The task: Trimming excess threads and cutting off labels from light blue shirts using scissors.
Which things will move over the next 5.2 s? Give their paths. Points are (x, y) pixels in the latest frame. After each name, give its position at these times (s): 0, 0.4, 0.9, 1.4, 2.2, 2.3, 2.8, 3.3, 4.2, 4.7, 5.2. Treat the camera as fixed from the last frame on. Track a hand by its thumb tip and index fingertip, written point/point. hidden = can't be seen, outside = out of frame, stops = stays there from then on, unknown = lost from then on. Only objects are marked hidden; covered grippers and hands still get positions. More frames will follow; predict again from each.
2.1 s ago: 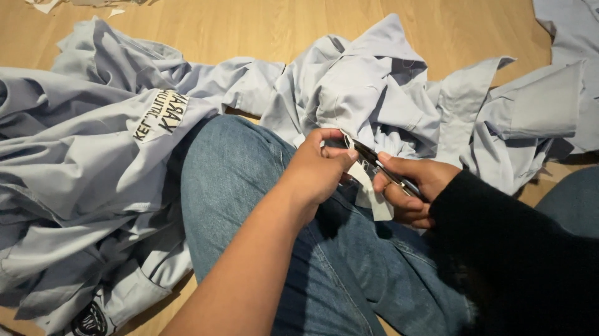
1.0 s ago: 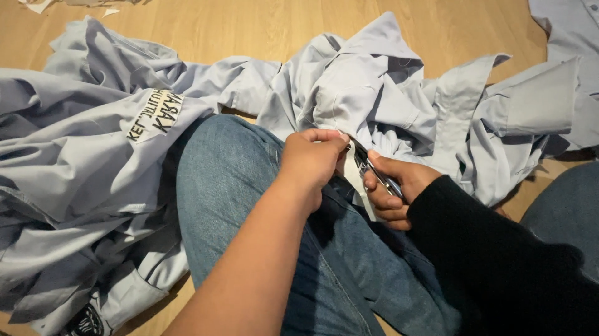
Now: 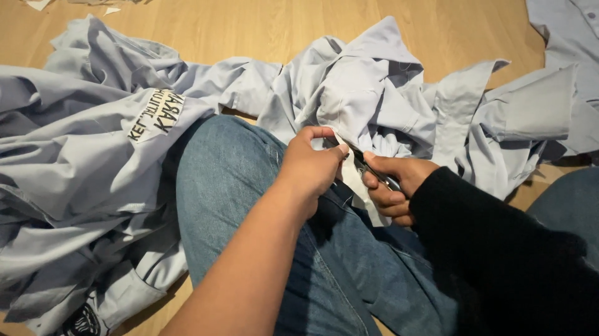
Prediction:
thread snips: (369, 168) (364, 165) (365, 164) (366, 167) (370, 166) (374, 165) (371, 166) (366, 166) (371, 157) stops
left hand: (344, 149)/(334, 139) (342, 152)/(333, 140) (346, 156)/(336, 141) (348, 155)/(337, 140) (345, 151)/(337, 138) (346, 150)/(338, 137) (345, 151)/(338, 136) (346, 152)/(338, 138) (345, 155)/(334, 136) (342, 131)/(339, 131) (339, 132)/(334, 135)
right hand: (368, 156)/(370, 180) (361, 153)/(361, 178) (364, 154)/(363, 180) (365, 154)/(367, 182) (373, 155)/(373, 185) (375, 153)/(376, 184) (372, 156)/(376, 184) (363, 157)/(368, 183) (369, 146)/(374, 174) (371, 147)/(376, 173) (373, 148)/(379, 172)

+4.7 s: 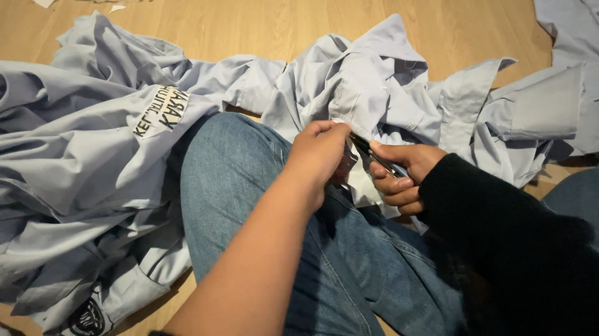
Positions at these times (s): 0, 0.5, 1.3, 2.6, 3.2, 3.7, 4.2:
thread snips: (375, 155) (378, 155) (380, 156) (379, 155) (384, 156) (377, 154) (412, 120)
left hand: (346, 129)/(342, 129) (343, 130)/(338, 133) (341, 132)/(338, 134) (337, 134)/(336, 137) (338, 137)/(338, 140) (336, 145)/(339, 145) (331, 140)/(328, 134)
right hand: (375, 145)/(380, 172) (376, 147)/(382, 171) (380, 146)/(387, 173) (377, 146)/(386, 169) (384, 145)/(390, 172) (376, 141)/(377, 170) (399, 96)/(396, 140)

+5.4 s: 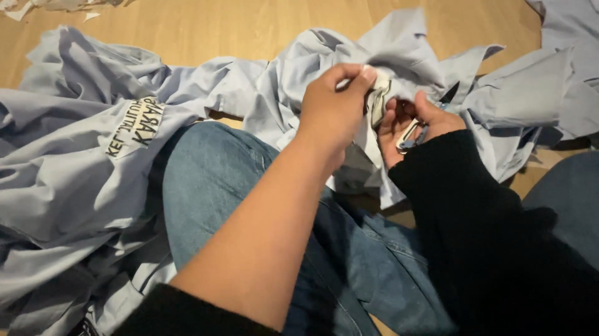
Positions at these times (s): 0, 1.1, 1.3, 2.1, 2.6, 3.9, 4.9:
thread snips: (419, 126) (367, 150) (361, 152) (355, 150) (355, 153) (419, 107) (373, 168)
light blue shirt with crest patch: (379, 75) (348, 93) (346, 93) (343, 94) (347, 93) (360, 103) (353, 94)
left hand: (369, 69)/(370, 71) (334, 134)/(329, 123) (337, 138)/(329, 124) (339, 147)/(330, 129) (326, 135)/(325, 136) (384, 143)/(376, 151) (330, 130)/(321, 125)
right hand: (416, 90)/(406, 107) (365, 129)/(369, 173) (355, 135)/(362, 174) (354, 136)/(360, 170) (353, 142)/(363, 174) (397, 122)/(421, 133) (379, 143)/(365, 195)

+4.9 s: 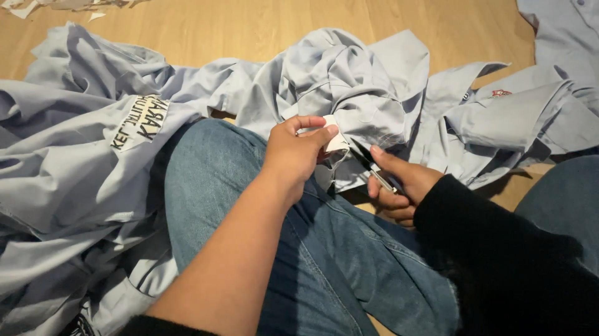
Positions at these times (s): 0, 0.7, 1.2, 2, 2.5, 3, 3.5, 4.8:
thread snips: (373, 168) (360, 165) (358, 162) (351, 157) (348, 152) (342, 145) (343, 143) (468, 77)
light blue shirt with crest patch: (354, 95) (348, 96) (349, 97) (347, 96) (346, 97) (345, 96) (345, 96) (368, 101)
left hand: (331, 129)/(322, 125) (334, 135)/(329, 130) (332, 135)/(327, 129) (331, 140)/(329, 132) (333, 142)/(332, 133) (333, 150)/(334, 137) (330, 145)/(331, 137) (347, 101)/(329, 127)
right hand: (379, 143)/(365, 194) (362, 142)/(360, 189) (355, 137)/(363, 187) (348, 136)/(355, 182) (346, 133)/(351, 174) (346, 136)/(345, 172) (347, 140)/(348, 177) (422, 99)/(457, 110)

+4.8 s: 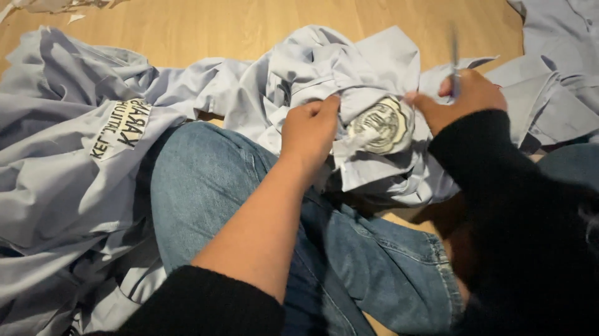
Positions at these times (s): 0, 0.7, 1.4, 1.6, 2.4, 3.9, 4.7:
thread snips: (455, 70) (431, 81) (429, 93) (428, 93) (396, 164) (411, 117) (401, 117)
light blue shirt with crest patch: (356, 98) (340, 94) (339, 97) (340, 97) (339, 98) (346, 71) (338, 74)
left hand: (333, 98)/(316, 126) (302, 105)/(298, 124) (305, 111)/(312, 120) (305, 112)/(310, 122) (326, 110)/(326, 109) (371, 103)/(363, 100) (331, 97)/(318, 96)
right hand: (410, 94)/(445, 104) (390, 100)/(416, 116) (399, 117)/(406, 116) (396, 117)/(403, 115) (369, 193)/(378, 184) (374, 138)/(373, 103) (367, 139)/(363, 107)

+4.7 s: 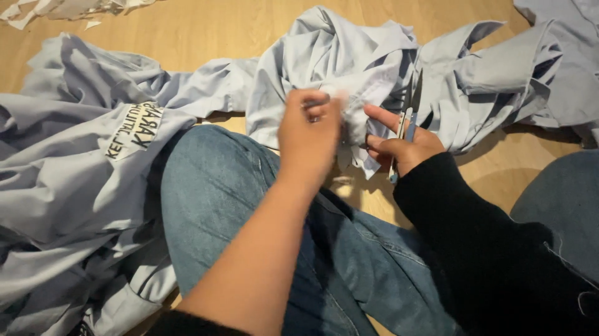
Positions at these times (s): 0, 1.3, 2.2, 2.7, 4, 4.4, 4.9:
thread snips: (406, 121) (404, 114) (365, 136) (359, 135) (348, 140) (354, 143) (363, 143)
left hand: (338, 102)/(324, 101) (352, 112)/(350, 116) (331, 106)/(340, 112) (330, 103)/(332, 118) (314, 111)/(318, 125) (315, 97)/(308, 97) (330, 101)/(332, 104)
right hand: (372, 143)/(369, 111) (373, 141)/(370, 109) (366, 104)/(348, 155) (364, 106)/(361, 156) (351, 111)/(353, 157) (359, 115)/(358, 163) (369, 115)/(365, 164)

